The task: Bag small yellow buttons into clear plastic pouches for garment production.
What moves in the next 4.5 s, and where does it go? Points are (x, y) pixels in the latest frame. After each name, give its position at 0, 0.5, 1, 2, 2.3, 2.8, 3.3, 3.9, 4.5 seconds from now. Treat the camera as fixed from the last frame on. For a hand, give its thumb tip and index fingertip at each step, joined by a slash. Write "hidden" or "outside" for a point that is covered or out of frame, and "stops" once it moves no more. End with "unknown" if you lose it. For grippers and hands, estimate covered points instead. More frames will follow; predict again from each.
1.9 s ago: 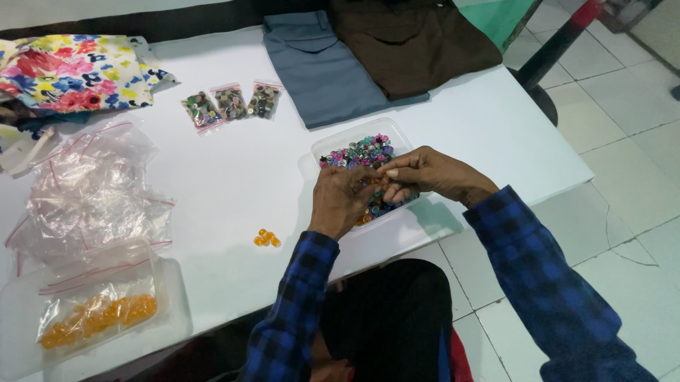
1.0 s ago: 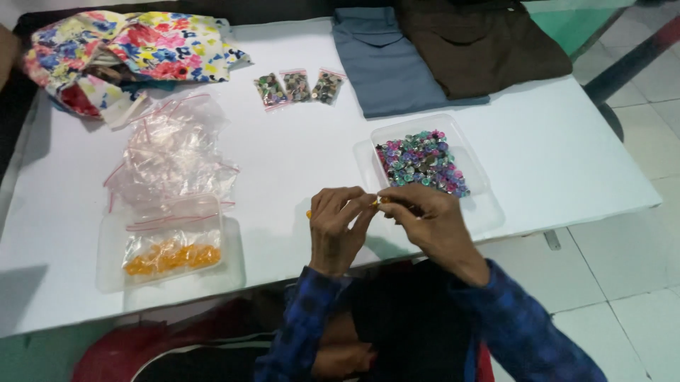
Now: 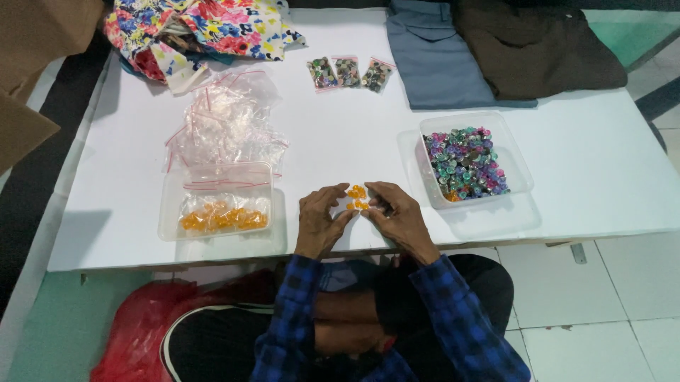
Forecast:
small clear zip pouch: hidden hidden hidden hidden hidden hidden hidden (269, 140) (288, 130)
left hand: (358, 212)/(349, 187) (354, 208)/(354, 192) (357, 208)/(351, 191) (354, 203)/(347, 184) (353, 205)/(348, 185) (354, 205)/(348, 188) (340, 196)/(334, 184) (305, 186)/(298, 166) (313, 165)/(290, 151)
right hand: (363, 211)/(367, 184) (363, 206)/(355, 177) (362, 204)/(360, 185) (363, 202)/(360, 176) (363, 202)/(364, 172) (361, 201)/(359, 179) (364, 189)/(366, 175) (272, 143)/(277, 137) (312, 118)/(316, 113)

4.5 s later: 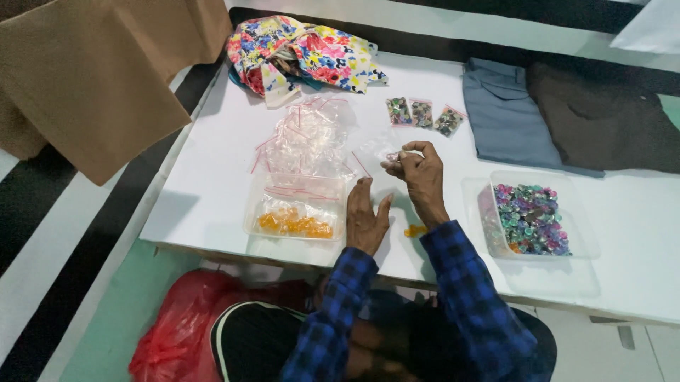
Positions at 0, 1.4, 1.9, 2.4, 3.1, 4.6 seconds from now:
small clear zip pouch: (375, 159) (430, 208) (434, 209) (436, 217) (433, 228) (418, 222)
left hand: (391, 194)/(370, 178) (434, 213)/(436, 208) (421, 208)/(426, 205) (430, 212)/(435, 198) (427, 224)/(428, 221) (411, 218)/(413, 212)
right hand: (401, 153)/(402, 149) (441, 208)/(438, 208) (449, 213)/(453, 194) (449, 226)/(443, 220) (445, 230)/(435, 217) (434, 214)/(428, 200)

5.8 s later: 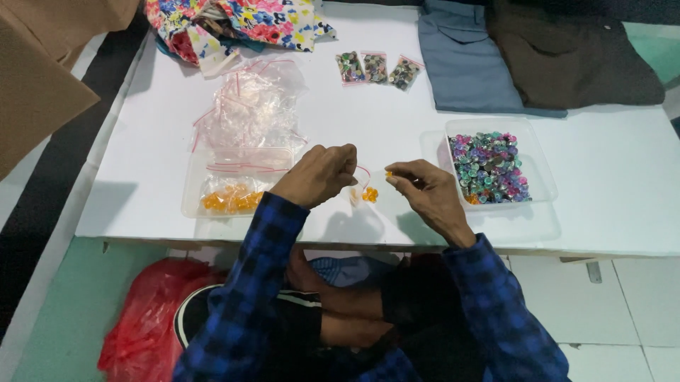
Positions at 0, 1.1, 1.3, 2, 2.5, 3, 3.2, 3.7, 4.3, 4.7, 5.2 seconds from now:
small clear zip pouch: (358, 184) (350, 186) (353, 185) (353, 186) (350, 184) (355, 188) (353, 186) (363, 200) (321, 175) (255, 184) (263, 191)
cluster of yellow buttons: (370, 194) (371, 196) (367, 196) (351, 199) (347, 198) (351, 198) (348, 201) (360, 214) (309, 202) (245, 203) hidden
left hand: (348, 179)/(349, 173) (343, 180)/(342, 176) (345, 181)/(344, 176) (354, 182)/(353, 177) (340, 178)/(343, 175) (348, 180)/(348, 178) (350, 179)/(345, 176) (357, 186)/(356, 181) (308, 158)/(308, 151) (243, 160)/(244, 156) (254, 172)/(249, 157)
right hand: (389, 179)/(387, 167) (378, 199)/(371, 196) (383, 194)/(379, 189) (366, 174)/(361, 155) (367, 201)/(365, 195) (361, 176)/(356, 157) (350, 196)/(364, 149) (368, 190)/(361, 165) (327, 194)/(321, 165) (256, 200)/(258, 169) (256, 226)/(262, 202)

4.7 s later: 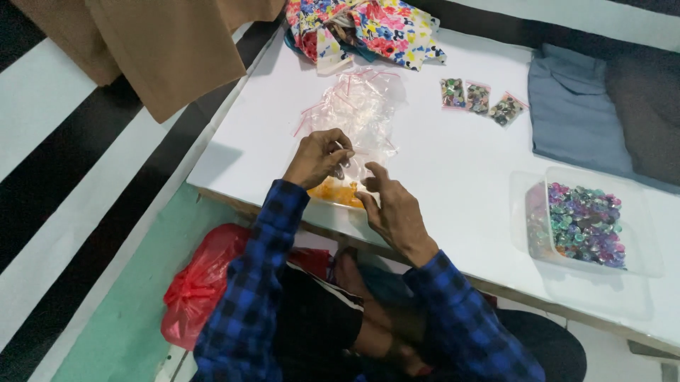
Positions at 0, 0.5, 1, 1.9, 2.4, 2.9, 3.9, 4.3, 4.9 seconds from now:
small clear zip pouch: (348, 178) (351, 187) (345, 186) (350, 182) (332, 184) stops
left hand: (350, 154)/(352, 151) (351, 168)/(352, 153) (342, 191)/(348, 181) (339, 200)/(347, 167) (440, 189)/(445, 182) (571, 226)/(576, 226) (555, 249)/(556, 249) (546, 233)/(548, 232) (567, 222)/(594, 219)
right hand: (356, 193)/(367, 166) (343, 217)/(353, 197) (346, 217)/(352, 193) (347, 219)/(353, 188) (466, 208)/(472, 191) (605, 250)/(580, 246) (605, 259)/(591, 253) (591, 244)/(572, 239) (616, 222)/(611, 209)

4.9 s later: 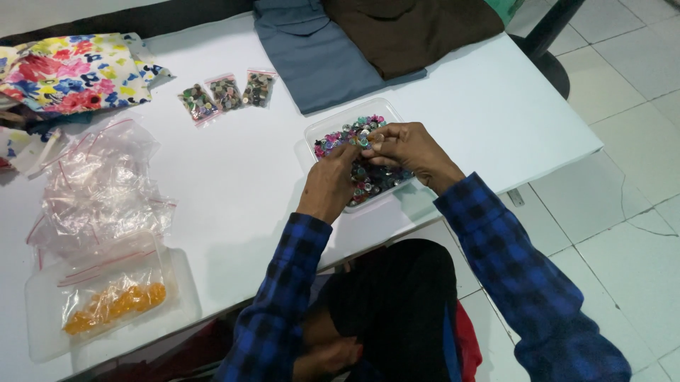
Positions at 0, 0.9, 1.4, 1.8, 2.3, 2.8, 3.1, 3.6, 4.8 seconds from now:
left hand: (345, 170)/(361, 154) (346, 151)/(356, 140) (349, 153)/(354, 140) (364, 159)/(358, 141) (358, 153)/(362, 145) (358, 158)/(363, 149) (359, 160)/(362, 148) stops
right hand: (372, 148)/(367, 136) (363, 149)/(358, 145) (378, 154)/(369, 151) (368, 145)/(365, 143) (396, 140)/(385, 138) (378, 135)/(373, 130) (395, 154)/(391, 149) (387, 137)/(381, 129) (386, 156)/(392, 152)

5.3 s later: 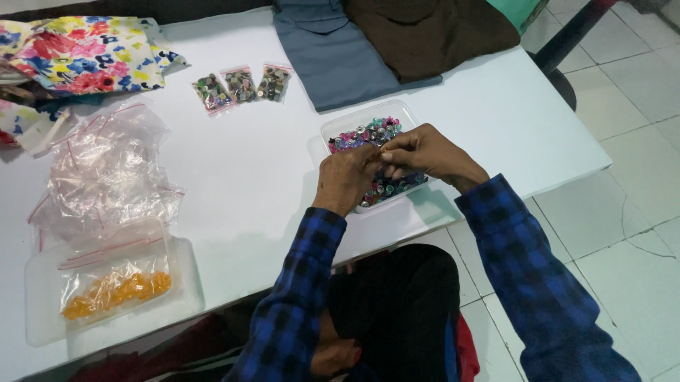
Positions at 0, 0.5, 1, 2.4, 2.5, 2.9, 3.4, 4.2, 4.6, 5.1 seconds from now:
small bunch of yellow buttons: (380, 152) (383, 155) (353, 153) (273, 216) stops
left hand: (377, 167)/(380, 153) (375, 165)/(382, 154) (343, 168)/(344, 163) (265, 226)/(261, 208) (264, 227)/(259, 209) (293, 211)/(288, 201) (372, 182)/(377, 166) (368, 163)/(377, 149) (364, 156)/(371, 148) (372, 156)/(374, 147)
right hand: (383, 158)/(375, 156) (382, 154)/(371, 154) (350, 160)/(346, 144) (270, 224)/(267, 198) (271, 228)/(270, 194) (329, 220)/(326, 207) (405, 172)/(404, 175) (414, 141)/(406, 145) (395, 159)/(381, 157) (401, 141)/(393, 140)

